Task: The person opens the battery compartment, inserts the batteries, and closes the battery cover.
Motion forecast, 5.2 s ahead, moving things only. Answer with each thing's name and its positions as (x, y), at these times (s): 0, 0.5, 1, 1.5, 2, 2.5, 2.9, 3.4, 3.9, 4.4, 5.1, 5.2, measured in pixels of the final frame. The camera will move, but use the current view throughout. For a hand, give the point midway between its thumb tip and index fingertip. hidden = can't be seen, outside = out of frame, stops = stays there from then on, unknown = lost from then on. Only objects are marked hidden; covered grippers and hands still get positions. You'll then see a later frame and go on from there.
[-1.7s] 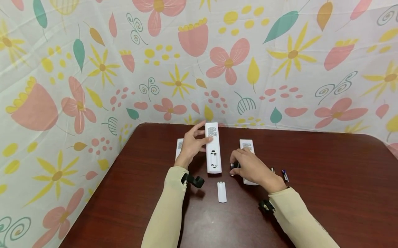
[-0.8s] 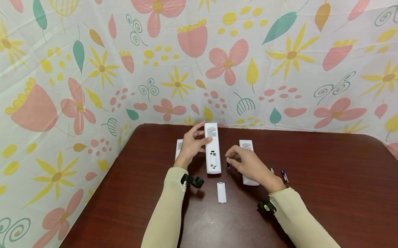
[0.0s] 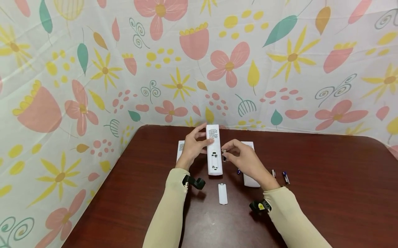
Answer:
blue and silver battery: (224, 157) (215, 152) (214, 157) stops
right hand: (230, 152) (221, 149) (221, 153) (219, 154) (225, 139) stops

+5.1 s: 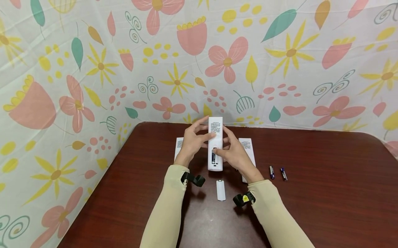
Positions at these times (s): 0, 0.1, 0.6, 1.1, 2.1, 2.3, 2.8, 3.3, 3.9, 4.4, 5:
blue and silver battery: hidden hidden hidden (237, 166) (237, 167) (238, 164) (237, 164) (233, 161) (229, 152) (225, 150) (215, 153)
right hand: (225, 137) (225, 138) (224, 139) (228, 143) (243, 160) (244, 164) (242, 166) (238, 163) (235, 148) (230, 147) (222, 149)

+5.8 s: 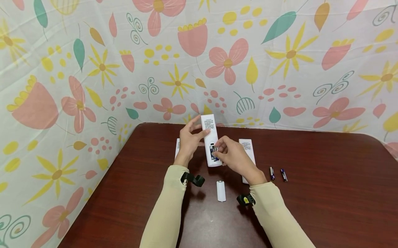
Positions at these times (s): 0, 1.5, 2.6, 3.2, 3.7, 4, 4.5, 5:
right hand: (221, 151) (222, 142) (224, 144) (229, 160) (227, 181) (227, 188) (227, 190) (222, 190)

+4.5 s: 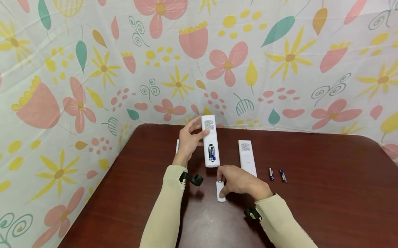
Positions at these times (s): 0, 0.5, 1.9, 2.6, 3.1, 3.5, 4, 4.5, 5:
white battery cover: (221, 192) (217, 193) (217, 159) (213, 155) stops
right hand: (226, 190) (222, 190) (222, 155) (219, 150) (218, 151) (218, 150) (219, 151) (221, 149) (225, 138)

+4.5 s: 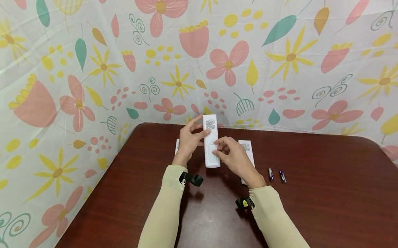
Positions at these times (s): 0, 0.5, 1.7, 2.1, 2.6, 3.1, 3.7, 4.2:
white remote control: (211, 141) (212, 141) (214, 143) (214, 147) (214, 152) (215, 156) stops
white battery cover: (213, 153) (213, 154) (215, 155) (214, 159) (214, 163) (214, 166) stops
left hand: (213, 122) (214, 123) (217, 125) (218, 130) (218, 135) (218, 139) (218, 141) (218, 143)
right hand: (221, 149) (225, 138) (224, 139) (224, 144) (224, 149) (224, 153) stops

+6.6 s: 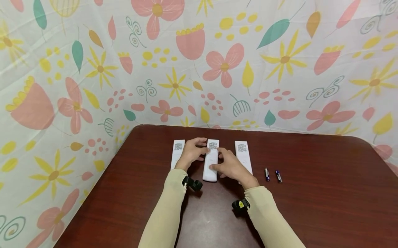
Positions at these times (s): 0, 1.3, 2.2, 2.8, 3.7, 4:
left hand: (215, 143) (237, 138) (249, 145) stops
right hand: (220, 157) (239, 151) (257, 156) stops

